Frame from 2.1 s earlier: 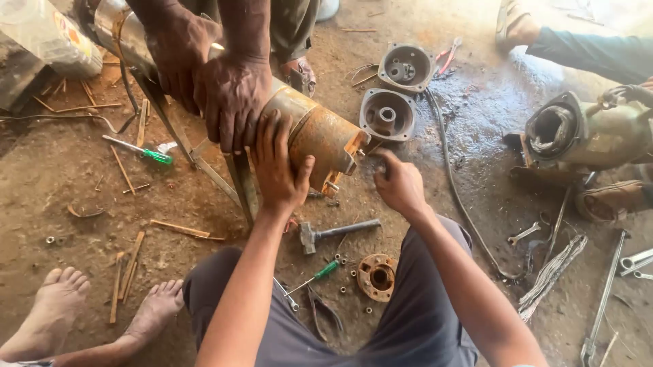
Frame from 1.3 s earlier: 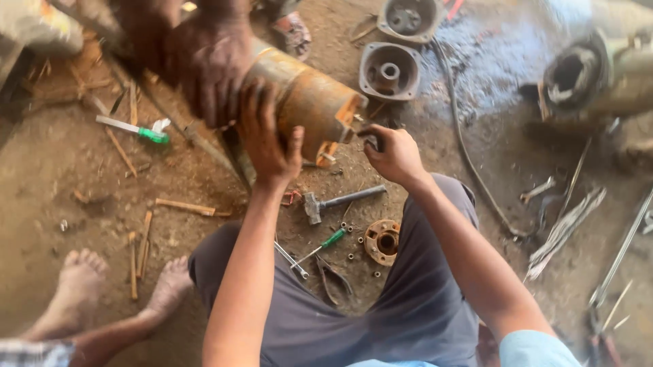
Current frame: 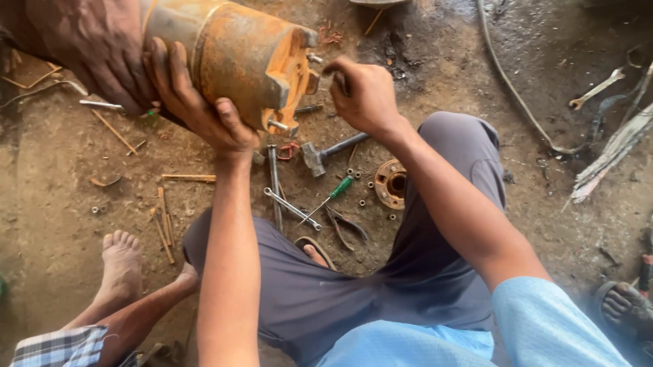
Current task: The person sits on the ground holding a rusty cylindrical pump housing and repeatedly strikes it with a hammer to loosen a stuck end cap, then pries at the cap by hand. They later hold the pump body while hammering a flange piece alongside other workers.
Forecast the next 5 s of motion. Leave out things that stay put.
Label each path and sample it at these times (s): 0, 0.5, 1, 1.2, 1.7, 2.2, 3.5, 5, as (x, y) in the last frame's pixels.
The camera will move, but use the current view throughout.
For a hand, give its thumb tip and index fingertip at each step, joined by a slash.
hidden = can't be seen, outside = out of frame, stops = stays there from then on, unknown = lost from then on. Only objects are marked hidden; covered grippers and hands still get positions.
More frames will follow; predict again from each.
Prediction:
left hand: (219, 106)/(175, 49) (223, 100)/(178, 45) (222, 96)/(180, 40) (223, 96)/(181, 40) (225, 95)/(181, 36) (225, 91)/(182, 34) (228, 89)/(185, 35) (224, 82)/(184, 29)
right hand: (332, 76)/(322, 57) (337, 81)/(322, 60) (332, 72)/(327, 47) (335, 73)/(327, 57) (340, 73)/(324, 48) (338, 64)/(329, 37) (319, 53)/(320, 33) (327, 30)/(321, 44)

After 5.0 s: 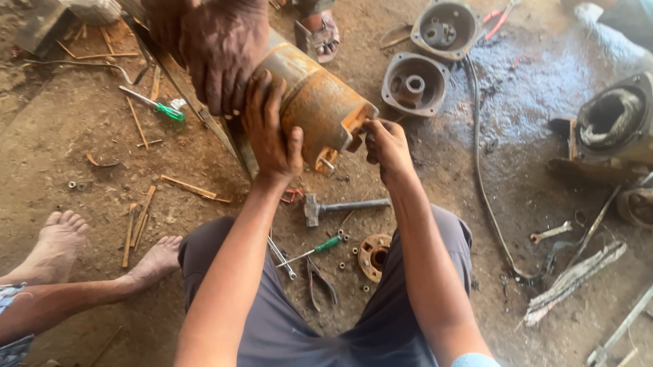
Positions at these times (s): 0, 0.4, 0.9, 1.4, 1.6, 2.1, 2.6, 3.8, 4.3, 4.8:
small metal nut: hidden hidden hidden hidden hidden hidden (360, 173) (346, 167) (350, 164) (343, 165)
left hand: (294, 128)/(279, 81) (294, 128)/(279, 81) (297, 128)/(281, 79) (298, 124)/(282, 78) (301, 127)/(285, 83) (320, 122)/(301, 80) (324, 124)/(302, 76) (314, 123)/(291, 77) stops
right hand: (371, 120)/(361, 127) (369, 120)/(360, 122) (371, 120)/(369, 113) (383, 117)/(375, 123) (399, 150)/(395, 143) (385, 171)/(381, 173) (369, 181)/(373, 168) (345, 170)/(354, 164) (356, 167)/(359, 157) (345, 168)/(352, 161)

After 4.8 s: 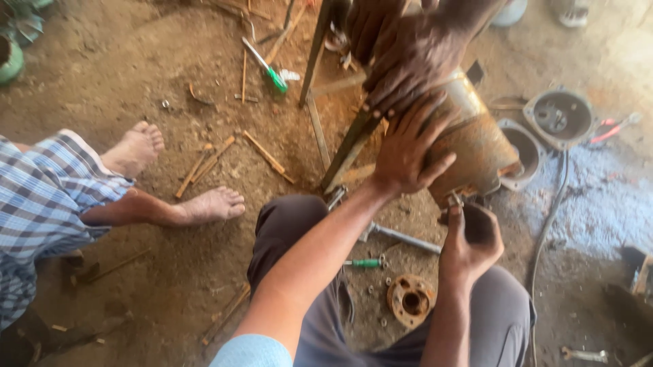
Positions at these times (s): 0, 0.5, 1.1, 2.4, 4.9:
left hand: (451, 156)/(452, 107) (455, 151)/(454, 104) (453, 156)/(454, 110) (452, 152)/(452, 106) (412, 140)/(400, 110)
right hand: (456, 208)/(464, 205) (468, 203)/(464, 203) (454, 229)/(474, 204) (450, 234)/(489, 205) (406, 243)/(445, 214)

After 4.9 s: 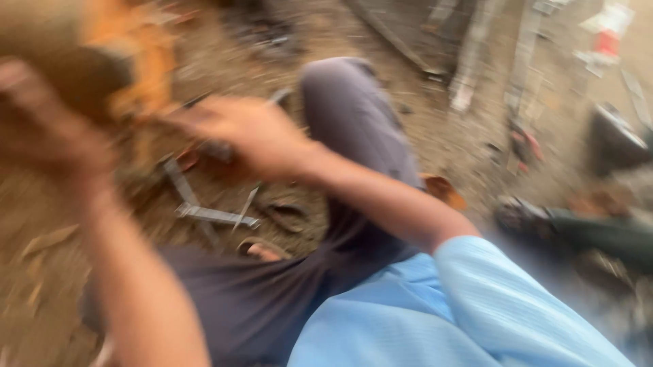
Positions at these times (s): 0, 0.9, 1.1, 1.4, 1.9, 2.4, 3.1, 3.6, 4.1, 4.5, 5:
small metal nut: hidden (160, 97) (160, 102) (158, 91) (152, 78) (151, 85) (149, 92) (151, 92) stops
left hand: (61, 60)/outside (40, 46)/outside (39, 47)/outside (41, 52)/outside (47, 55)/outside (51, 61)/outside (49, 58)/outside (48, 62)/outside (51, 63)/outside stops
right hand: (201, 168)/(162, 113) (183, 122)/(155, 80) (169, 111)/(153, 83) (161, 97)/(161, 82) (154, 83)/(163, 82) (151, 92)/(155, 83) (148, 98)/(151, 86) (152, 98)/(151, 85) (151, 88)/(155, 83) stops

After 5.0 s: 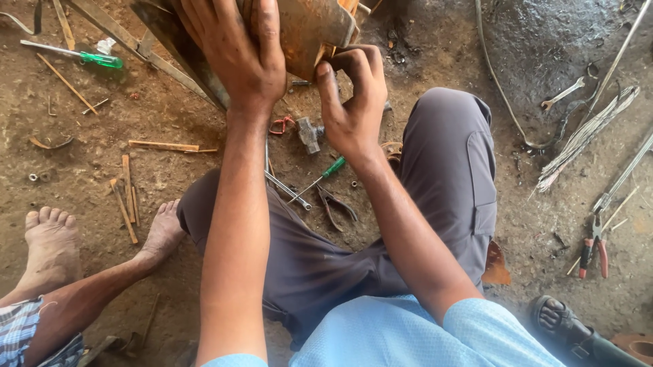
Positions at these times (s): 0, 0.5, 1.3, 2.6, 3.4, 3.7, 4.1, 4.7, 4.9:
left hand: (264, 13)/outside (268, 10)/outside (266, 9)/outside (259, 13)/outside (264, 14)/outside (265, 12)/outside (265, 6)/outside outside outside
right hand: (322, 63)/(330, 62) (323, 61)/(332, 58) (323, 62)/(330, 65) (323, 64)/(329, 62) (324, 70)/(331, 62) (324, 64)/(333, 61) (325, 64)/(330, 65) (339, 53)/(345, 41) (344, 51)/(348, 51)

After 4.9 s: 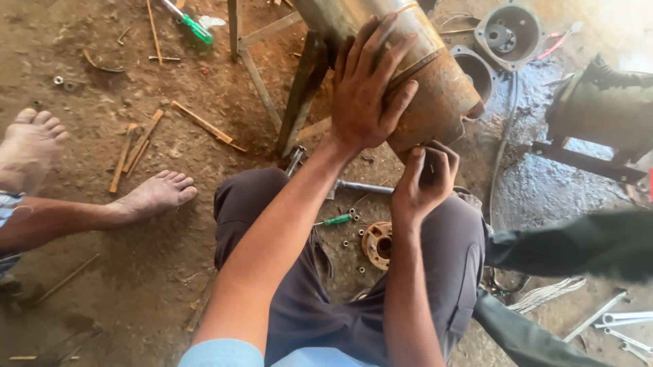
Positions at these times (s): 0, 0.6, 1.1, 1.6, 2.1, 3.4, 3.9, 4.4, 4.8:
silver ring spanner: (298, 226) (298, 226) (298, 226) (298, 226) (298, 226) (298, 226) (298, 226) (318, 202) (333, 184)
right hand: (418, 149)/(420, 150) (412, 147)/(420, 140) (409, 146)/(421, 139) (411, 146)/(419, 139) (410, 148)/(419, 143) (411, 164)/(409, 164) (320, 184)/(321, 189) (266, 203)/(277, 201) (318, 188)/(321, 187)

